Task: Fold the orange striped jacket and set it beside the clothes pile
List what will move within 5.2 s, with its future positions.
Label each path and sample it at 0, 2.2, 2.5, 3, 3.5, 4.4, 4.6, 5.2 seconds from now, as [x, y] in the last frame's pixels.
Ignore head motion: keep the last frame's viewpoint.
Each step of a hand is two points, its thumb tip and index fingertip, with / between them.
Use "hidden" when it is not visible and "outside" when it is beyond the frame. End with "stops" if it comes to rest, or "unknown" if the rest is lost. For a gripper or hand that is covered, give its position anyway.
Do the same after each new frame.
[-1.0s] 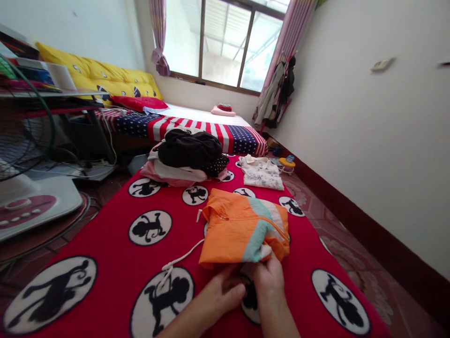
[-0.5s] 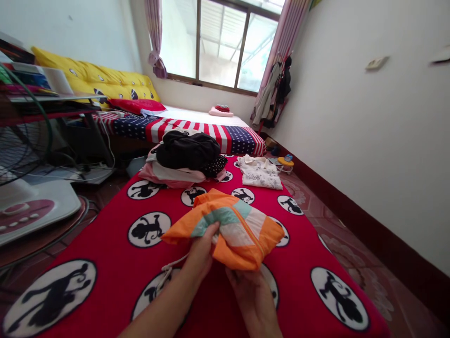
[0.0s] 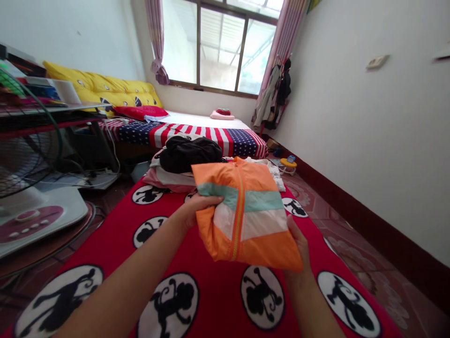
orange striped jacket: [246, 212] [263, 174] stops
right hand: [284, 216]/[266, 213] [282, 178]/[288, 178] [288, 186]/[295, 183] [262, 217]/[265, 208] [261, 231]/[264, 220] stops

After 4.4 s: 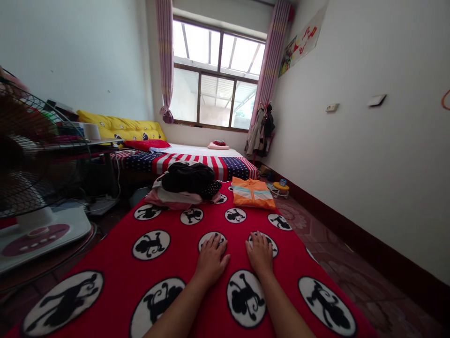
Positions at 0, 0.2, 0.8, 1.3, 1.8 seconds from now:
left hand: [228, 255]/[228, 242] [228, 255]/[228, 242] [228, 255]/[228, 242] [229, 256]/[228, 242] [196, 213]/[203, 197]

